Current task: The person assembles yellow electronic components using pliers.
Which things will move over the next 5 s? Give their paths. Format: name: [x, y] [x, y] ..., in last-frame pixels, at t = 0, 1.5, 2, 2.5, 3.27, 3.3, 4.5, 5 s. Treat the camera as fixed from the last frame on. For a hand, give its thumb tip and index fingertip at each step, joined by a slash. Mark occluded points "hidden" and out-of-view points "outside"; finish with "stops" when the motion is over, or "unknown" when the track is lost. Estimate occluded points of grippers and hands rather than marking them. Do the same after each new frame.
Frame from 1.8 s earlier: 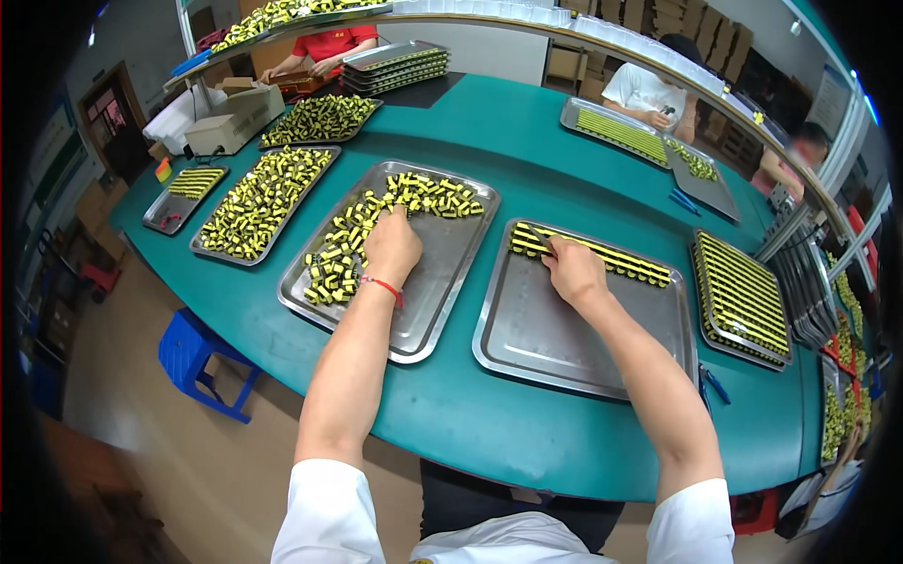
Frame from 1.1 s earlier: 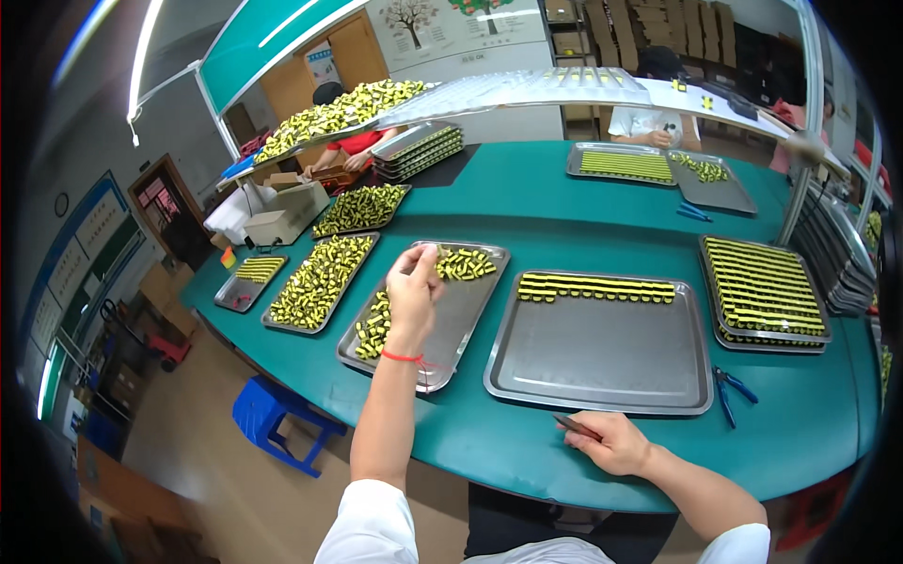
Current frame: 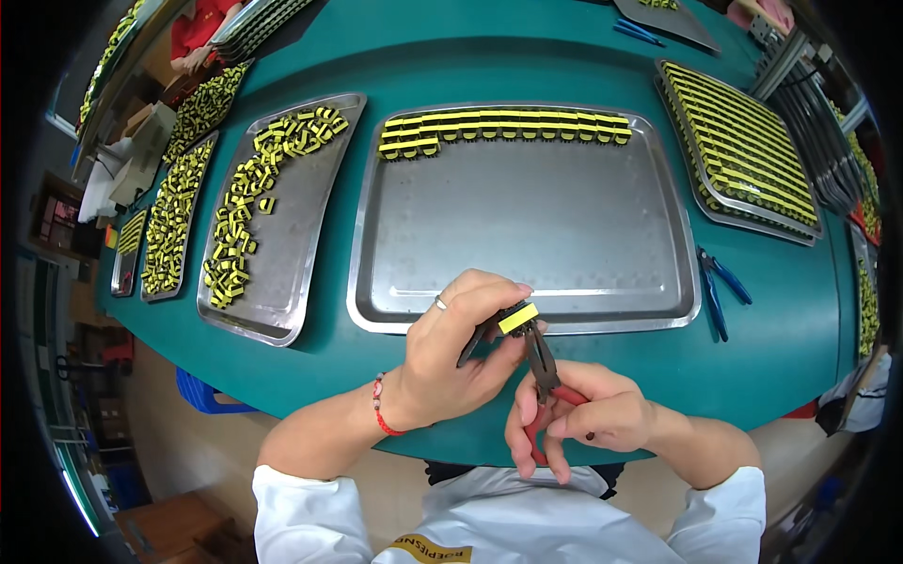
red-handled needle-nose pliers: [546, 381] [545, 378] [581, 350] [574, 351] [573, 354] [572, 352] [579, 344] [561, 345]
small dark rectangular plate: [474, 343] [473, 339] [497, 343] [500, 331] [517, 314] [517, 315] [500, 335] [499, 339]
yellow and black component: [518, 319] [515, 319] [530, 323] [522, 342] [522, 343] [522, 342] [507, 318] [510, 321]
left hand: [498, 330]/[525, 292] [520, 329]/[519, 295] [534, 331]/[534, 315] [451, 289]/[552, 266] [491, 307]/[560, 272] [493, 307]/[560, 272] [513, 277]/[532, 253] [492, 265]/[546, 263]
right hand: [558, 430]/[529, 416] [560, 421]/[530, 415] [531, 352]/[557, 315] [521, 368]/[533, 324] [520, 368]/[535, 335] [519, 368]/[535, 333] [541, 341]/[542, 310] [538, 335]/[534, 315]

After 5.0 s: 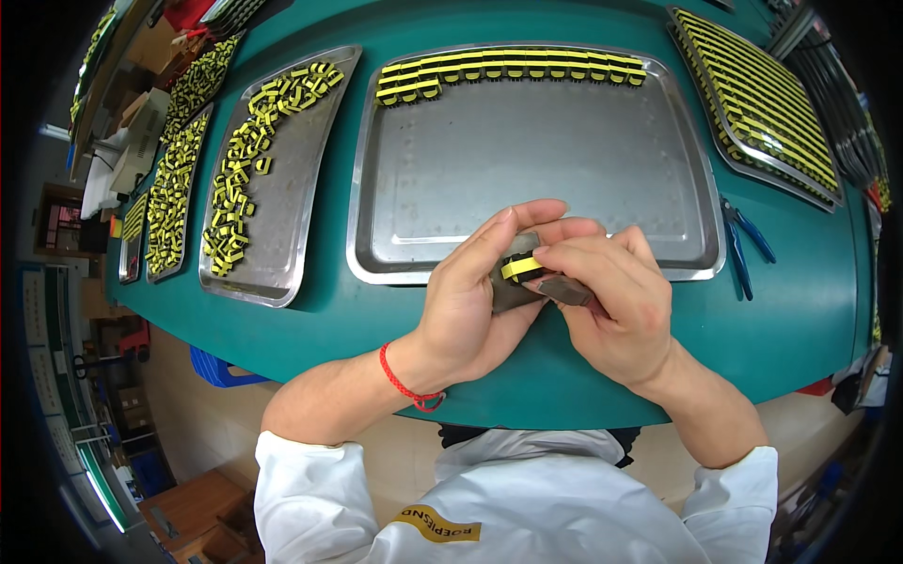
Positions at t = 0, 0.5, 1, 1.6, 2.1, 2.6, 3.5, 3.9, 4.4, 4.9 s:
red-handled needle-nose pliers: [578, 295] [641, 259] [582, 306] [588, 278] [608, 275] [608, 295] [609, 305] [633, 257] [579, 173] [472, 80]
small dark rectangular plate: [511, 288] [500, 264] [504, 292] [510, 290] [486, 257] hidden hidden hidden hidden hidden
yellow and black component: [522, 268] [521, 271] [521, 274] [525, 270] [500, 274] [541, 308] [564, 282] [573, 271] [531, 190] [466, 90]
left hand: [500, 205]/[561, 204] [529, 244]/[537, 194] [497, 213]/[559, 210] [500, 207]/[568, 215] [535, 260]/[534, 197] [557, 323]/[584, 214] [563, 287]/[587, 221] [268, 132]/[264, 124] [300, 155]/[298, 147] [306, 134]/[299, 132]
right hand: [553, 284]/[548, 261] [591, 262]/[584, 218] [554, 289]/[546, 260] [547, 288]/[544, 255] [553, 304]/[555, 251] [542, 333]/[542, 286] [545, 316]/[550, 285] [584, 278]/[581, 242] [554, 204]/[552, 179] [480, 96]/[487, 87]

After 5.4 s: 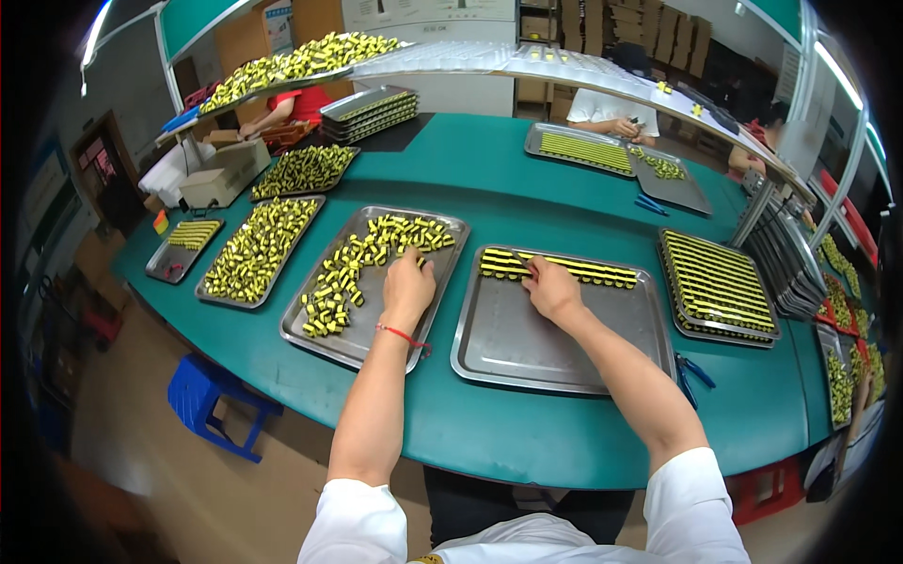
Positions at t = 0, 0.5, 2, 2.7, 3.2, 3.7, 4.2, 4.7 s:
red-handled needle-nose pliers: [532, 268] [584, 477] [580, 403] [577, 402] [580, 407] [575, 403] [575, 402] [601, 391]
yellow and black component: [420, 261] [417, 260] [563, 355] [562, 355] [565, 366] [560, 358] [563, 358] [571, 373]
left hand: [429, 263]/[420, 257] [431, 260]/[421, 254] [564, 364]/[575, 338] [559, 365]/[570, 341] [559, 373]/[578, 348] [558, 366]/[571, 343] [564, 367]/[572, 343] [575, 382]/[577, 367]
right hand: [527, 281]/[534, 274] [649, 560]/[555, 508] [592, 437]/[569, 424] [592, 436]/[567, 419] [587, 435]/[574, 425] [587, 434]/[563, 428] [587, 435]/[563, 425] [569, 396]/[591, 372]

